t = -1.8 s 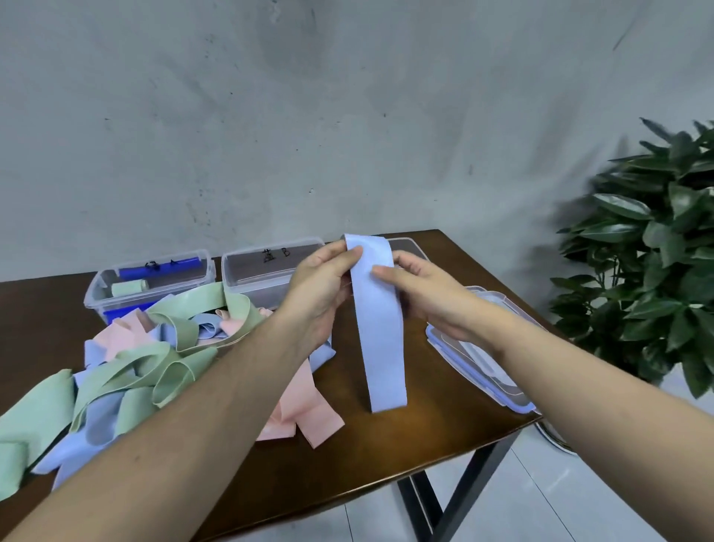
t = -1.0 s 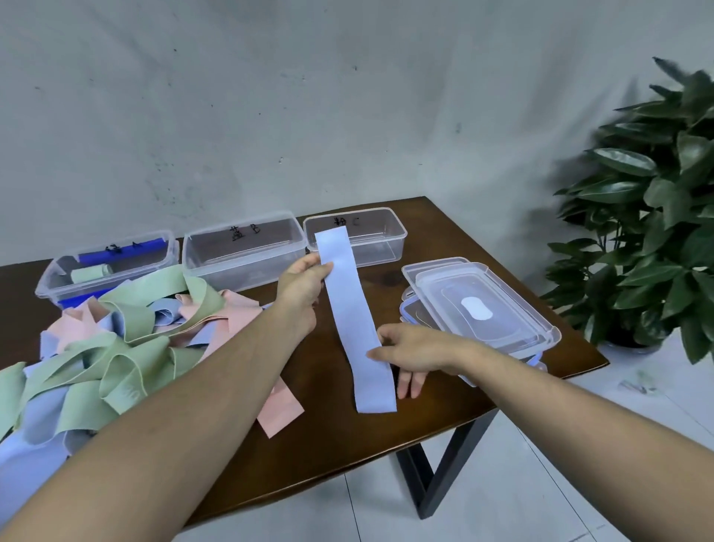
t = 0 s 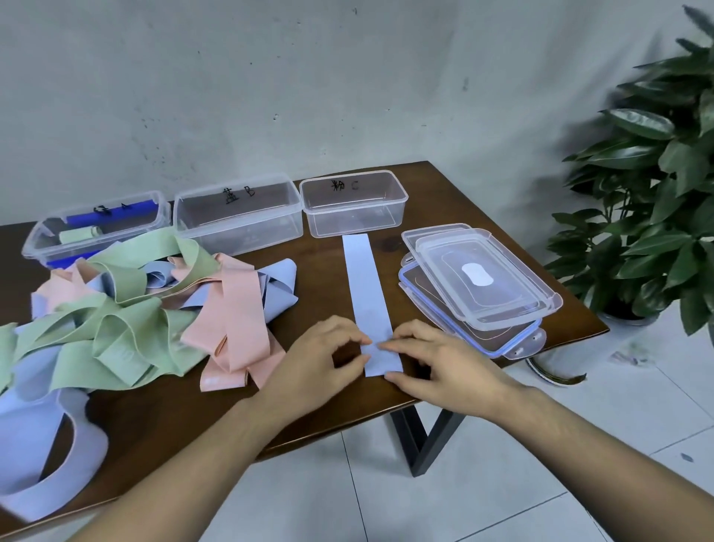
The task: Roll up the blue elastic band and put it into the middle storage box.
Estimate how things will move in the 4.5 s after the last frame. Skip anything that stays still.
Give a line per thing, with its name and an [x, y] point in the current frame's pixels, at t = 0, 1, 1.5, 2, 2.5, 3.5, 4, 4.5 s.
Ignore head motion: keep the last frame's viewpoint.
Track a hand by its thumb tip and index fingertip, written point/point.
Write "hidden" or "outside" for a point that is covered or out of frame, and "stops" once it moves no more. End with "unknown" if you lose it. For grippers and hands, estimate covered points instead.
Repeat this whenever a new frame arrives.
left hand: [366, 357]/[370, 344] [371, 375]/[375, 371] [369, 373]/[374, 365] [369, 372]/[374, 367] [370, 371]/[372, 367] [365, 365]/[371, 361] [364, 364]/[370, 355] [363, 355]/[369, 344]
right hand: [391, 373]/[379, 344] [386, 377]/[376, 367] [386, 369]/[380, 365] [384, 371]/[374, 364] [386, 367]/[379, 365] [386, 365]/[376, 357] [386, 362]/[375, 353] [386, 356]/[374, 346]

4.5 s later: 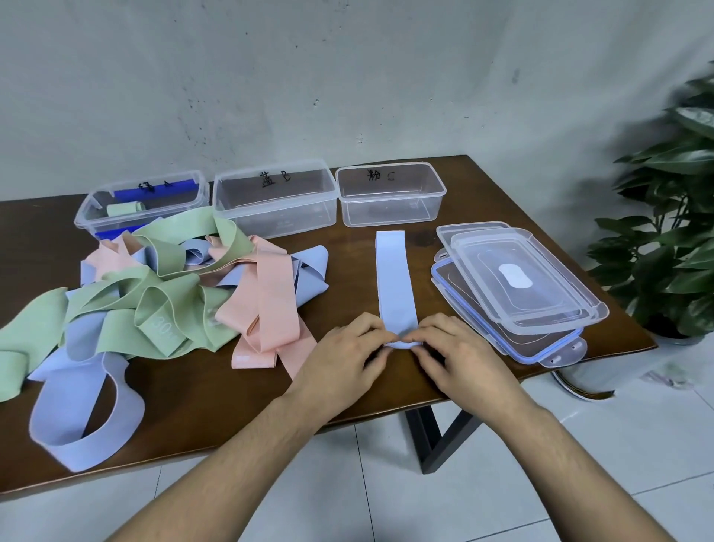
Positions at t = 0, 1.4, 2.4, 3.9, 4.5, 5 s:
blue elastic band: [396, 291] [394, 299] [394, 295] [393, 308] [393, 303] [393, 300]
right hand: [415, 350]/[403, 339] [410, 358]/[400, 339] [414, 341]/[401, 332] [411, 360]/[399, 333] [407, 353]/[397, 327] [409, 335]/[397, 318]

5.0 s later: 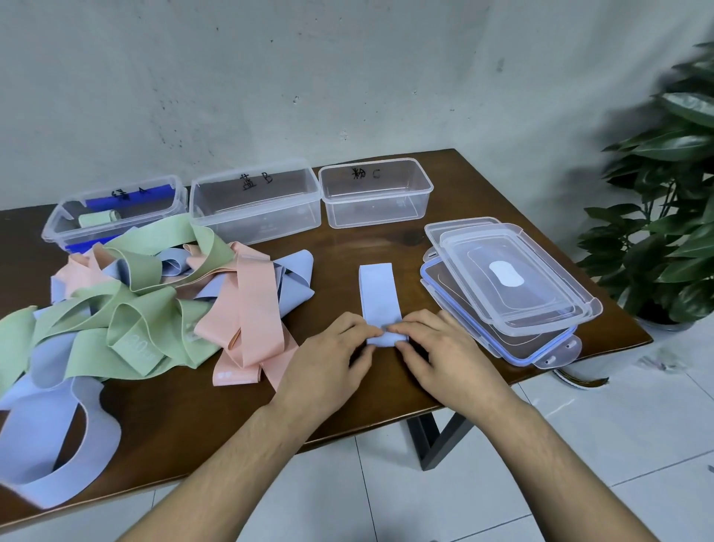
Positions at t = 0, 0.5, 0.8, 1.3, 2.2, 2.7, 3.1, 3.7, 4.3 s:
blue elastic band: [380, 305] [380, 302] [380, 304] [384, 327] [383, 323] [384, 318] [383, 315] [382, 312] [386, 350]
left hand: [374, 345]/[380, 333] [377, 342]/[379, 323] [377, 337]/[380, 318] [380, 364]/[385, 344] [377, 353]/[384, 336] [372, 346]/[380, 330] [378, 343]/[383, 328] [377, 329]/[380, 306] [378, 365]/[382, 345]
right hand: [399, 341]/[386, 324] [393, 341]/[384, 319] [393, 336]/[384, 318] [398, 372]/[388, 342] [403, 357]/[392, 339] [398, 347]/[387, 325] [394, 336]/[386, 320] [392, 327]/[384, 311] [395, 365]/[387, 343]

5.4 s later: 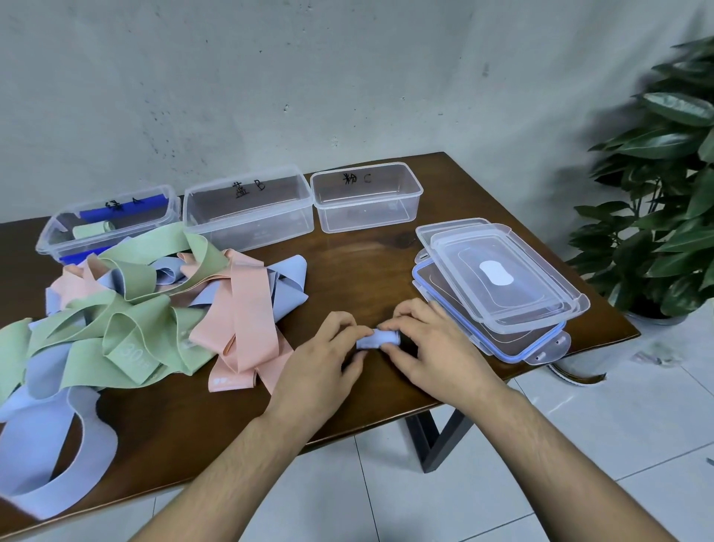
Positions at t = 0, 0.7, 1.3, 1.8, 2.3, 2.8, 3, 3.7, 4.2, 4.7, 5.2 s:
blue elastic band: [378, 339] [374, 322] [378, 281] [373, 277] [309, 227] [234, 202] [216, 204] [213, 197] [223, 218] stops
left hand: [367, 356]/[370, 336] [360, 324]/[367, 300] [386, 276]/[389, 271] [380, 270]/[384, 266] [305, 227]/[306, 234] [217, 203]/[221, 198] [199, 206]/[194, 184] [189, 197]/[178, 181] [186, 206]/[170, 229] stops
right hand: [383, 343]/[376, 325] [382, 330]/[374, 314] [381, 306]/[388, 282] [374, 300]/[366, 245] [292, 247]/[299, 195] [209, 215]/[213, 191] [214, 209]/[213, 195] [214, 202]/[210, 191] [210, 218]/[213, 208] [213, 216]/[217, 206] [215, 209]/[223, 204]

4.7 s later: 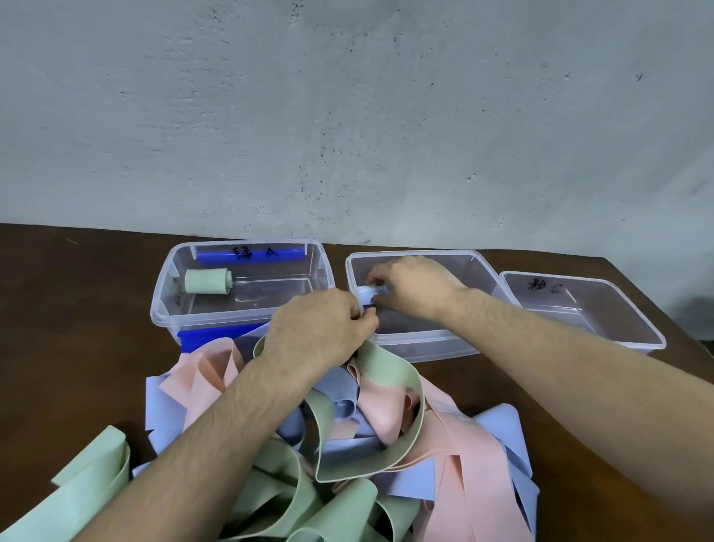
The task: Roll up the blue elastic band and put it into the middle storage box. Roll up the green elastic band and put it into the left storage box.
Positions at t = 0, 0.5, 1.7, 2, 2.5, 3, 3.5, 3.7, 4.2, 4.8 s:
blue elastic band: [369, 295] [367, 289] [380, 305] stops
green elastic band: [382, 370] [382, 370] [378, 365] [404, 371] [394, 403] [440, 420] [588, 456] [634, 468] [698, 511] [619, 515]
clear storage box marked B: [426, 306] [426, 306] [426, 306] [450, 305] stops
left hand: [372, 301]/[342, 329] [372, 296]/[340, 323] [392, 381]/[375, 386] [425, 413]/[404, 423] [397, 431]/[417, 381] [428, 408]/[463, 392] [687, 440]/outside outside/[711, 396] outside [623, 430]/[634, 399]
right hand: [371, 298]/[371, 283] [371, 288]/[376, 279] [423, 387]/[422, 384] [480, 398]/[469, 387] [479, 464]/[419, 465] [565, 523]/[520, 516] [684, 481]/[647, 456] outside outside outside/[694, 525]

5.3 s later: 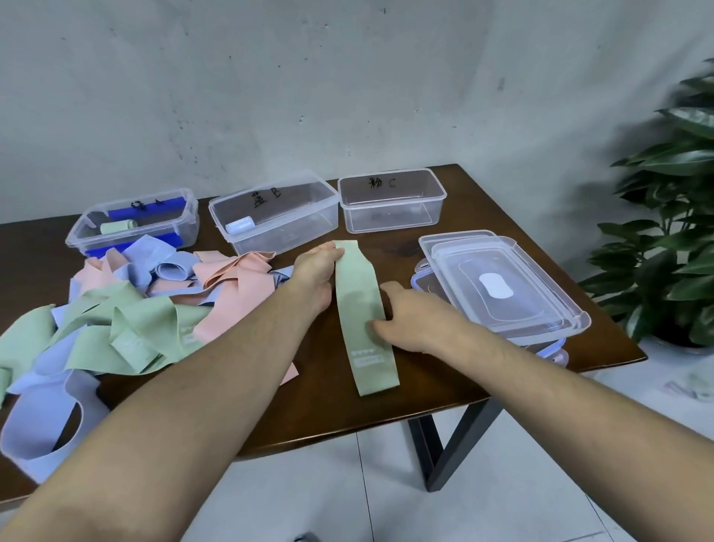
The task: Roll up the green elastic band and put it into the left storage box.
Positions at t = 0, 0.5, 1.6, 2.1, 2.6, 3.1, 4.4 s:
left hand: [342, 252]/[337, 244] [348, 319]/[355, 301] [374, 396]/[378, 380] [371, 386]/[375, 377] [370, 383]/[373, 374] [365, 363]/[368, 356] [361, 385]/[369, 371]
right hand: [371, 318]/[380, 291] [377, 389]/[360, 349] [391, 386]/[383, 376] [391, 382]/[383, 373] [394, 373]/[388, 370] [388, 372]/[381, 362] [383, 375]/[380, 371]

